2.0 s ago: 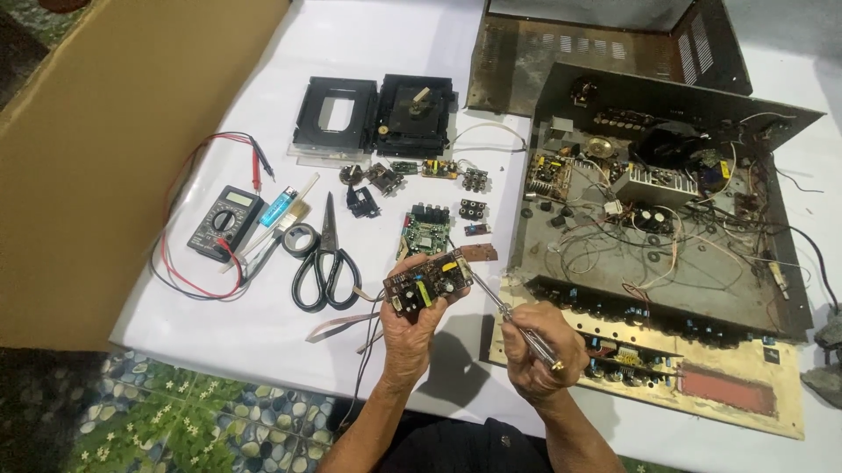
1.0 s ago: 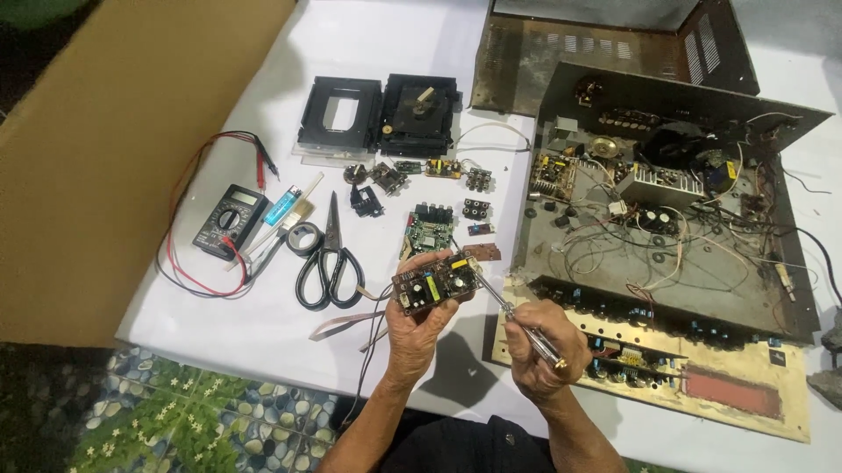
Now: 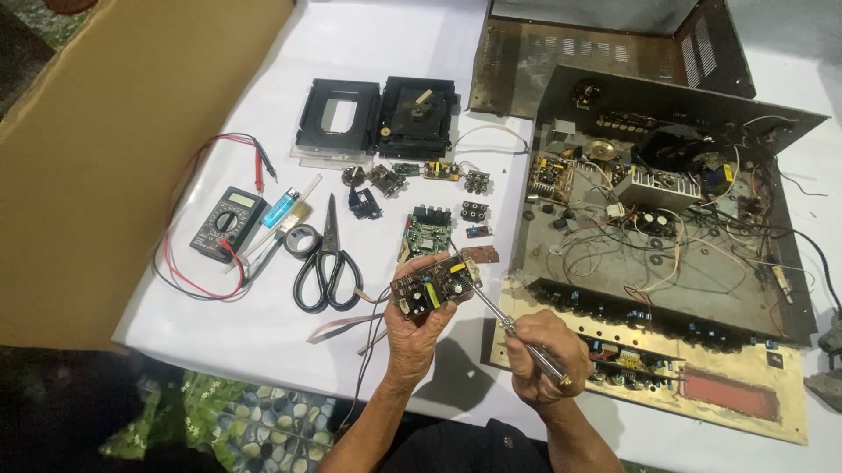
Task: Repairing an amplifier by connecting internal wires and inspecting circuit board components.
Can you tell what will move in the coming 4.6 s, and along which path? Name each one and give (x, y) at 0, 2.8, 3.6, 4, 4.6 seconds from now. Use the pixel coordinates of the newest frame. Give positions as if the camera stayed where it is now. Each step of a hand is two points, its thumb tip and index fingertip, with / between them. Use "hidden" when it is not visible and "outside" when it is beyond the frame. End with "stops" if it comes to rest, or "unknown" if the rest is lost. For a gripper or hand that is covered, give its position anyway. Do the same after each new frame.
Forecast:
brown power supply circuit board: (433, 288) (407, 289) (401, 293) (419, 297) (424, 303)
clear-handled screwdriver: (516, 332) (459, 321) (511, 326) (548, 329) (515, 346)
left hand: (456, 307)/(432, 260) (429, 300)/(401, 259) (424, 313)/(391, 267) (438, 318)/(411, 270) (446, 323)/(419, 273)
right hand: (514, 338)/(525, 333) (553, 470)/outside (468, 351)/(468, 352) (570, 356)/(593, 340) (502, 365)/(508, 341)

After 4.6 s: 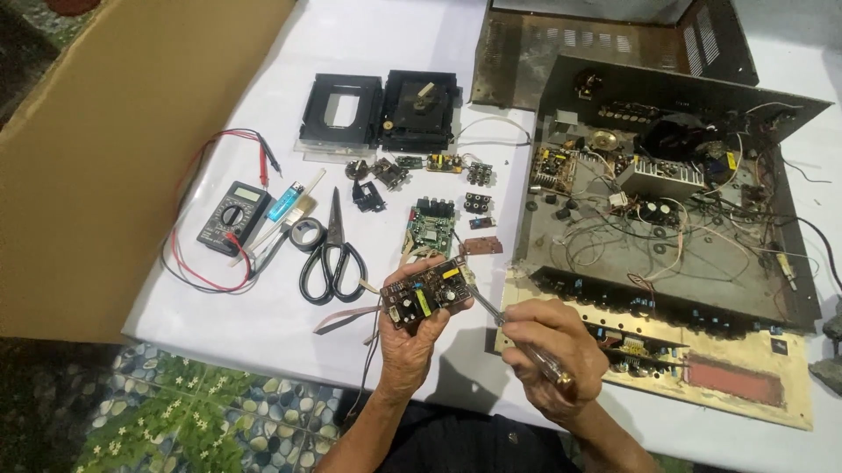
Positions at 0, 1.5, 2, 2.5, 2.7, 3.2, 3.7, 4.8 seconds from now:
clear-handled screwdriver: (517, 336) (498, 363) (498, 358) (500, 354) (514, 359) (524, 354) (526, 351) (524, 362)
left hand: (448, 314)/(422, 265) (441, 317)/(416, 267) (449, 319)/(423, 269) (451, 318)/(428, 269) (459, 323)/(433, 267) (454, 320)/(428, 267) (460, 323)/(434, 270) (459, 325)/(437, 272)
right hand: (504, 355)/(511, 331) (487, 371)/(497, 365) (486, 368)/(498, 363) (491, 364)/(501, 357) (501, 365)/(514, 355) (513, 373)/(522, 354) (515, 370)/(526, 352) (513, 378)/(521, 360)

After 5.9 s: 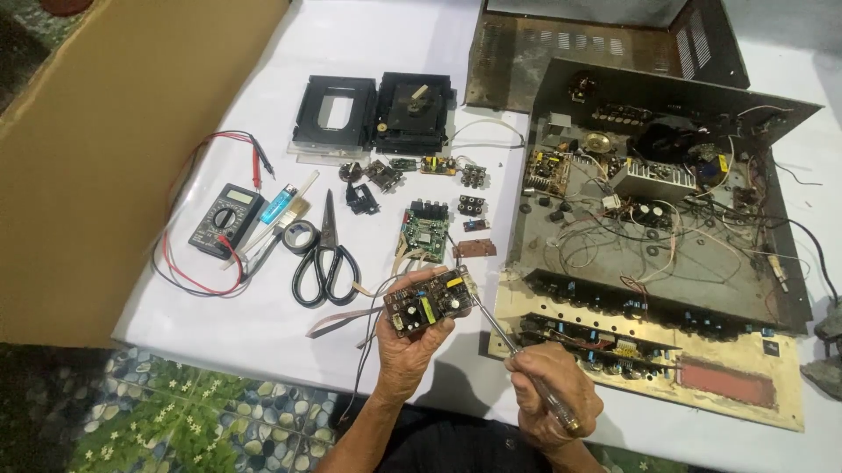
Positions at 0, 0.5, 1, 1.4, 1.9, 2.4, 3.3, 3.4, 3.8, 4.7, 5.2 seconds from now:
brown power supply circuit board: (429, 302) (431, 304) (427, 303) (438, 299) (444, 281) (447, 275) (452, 278) (452, 277) (456, 275) stops
clear-handled screwdriver: (524, 361) (517, 355) (506, 358) (510, 358) (507, 342) (508, 339) (523, 346) (522, 339) stops
left hand: (452, 325)/(428, 276) (454, 327)/(429, 276) (449, 327)/(426, 277) (457, 324)/(435, 274) (464, 308)/(444, 260) (463, 302)/(449, 255) (473, 294)/(451, 248) (473, 292)/(452, 246) (476, 289)/(454, 242) stops
right hand: (515, 379)/(520, 363) (507, 372)/(512, 356) (493, 373)/(505, 360) (496, 362)/(506, 358) (495, 349)/(506, 343) (494, 348)/(506, 343) (509, 348)/(518, 343) stops

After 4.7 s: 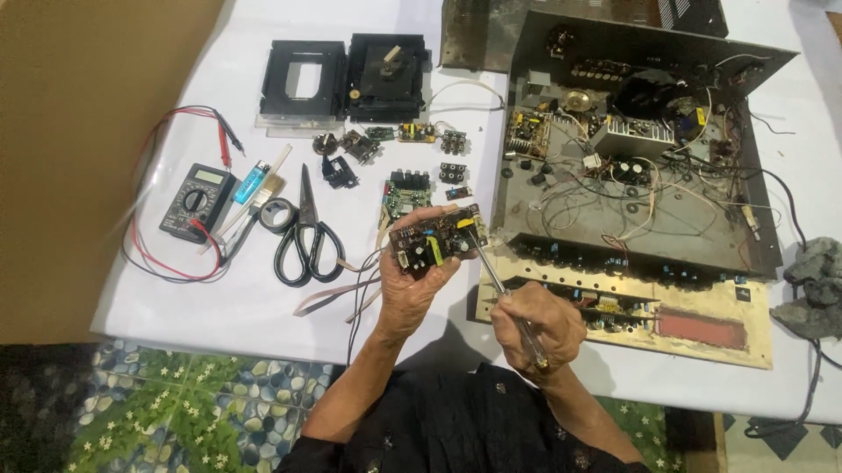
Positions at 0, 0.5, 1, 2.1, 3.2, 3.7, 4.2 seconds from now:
clear-handled screwdriver: (508, 302) (507, 301) (514, 300) (507, 289) (507, 288) (520, 299) (529, 290)
left hand: (456, 256)/(435, 211) (456, 260)/(436, 212) (461, 262)/(441, 209) (443, 250)/(424, 203) (450, 252)/(431, 203) (458, 257)/(436, 205) (466, 256)/(454, 215)
right hand: (496, 311)/(503, 307) (493, 307)/(502, 301) (498, 299)/(506, 293) (495, 293)/(496, 283) (492, 299)/(498, 283) (505, 303)/(508, 288) (515, 293)/(519, 280)

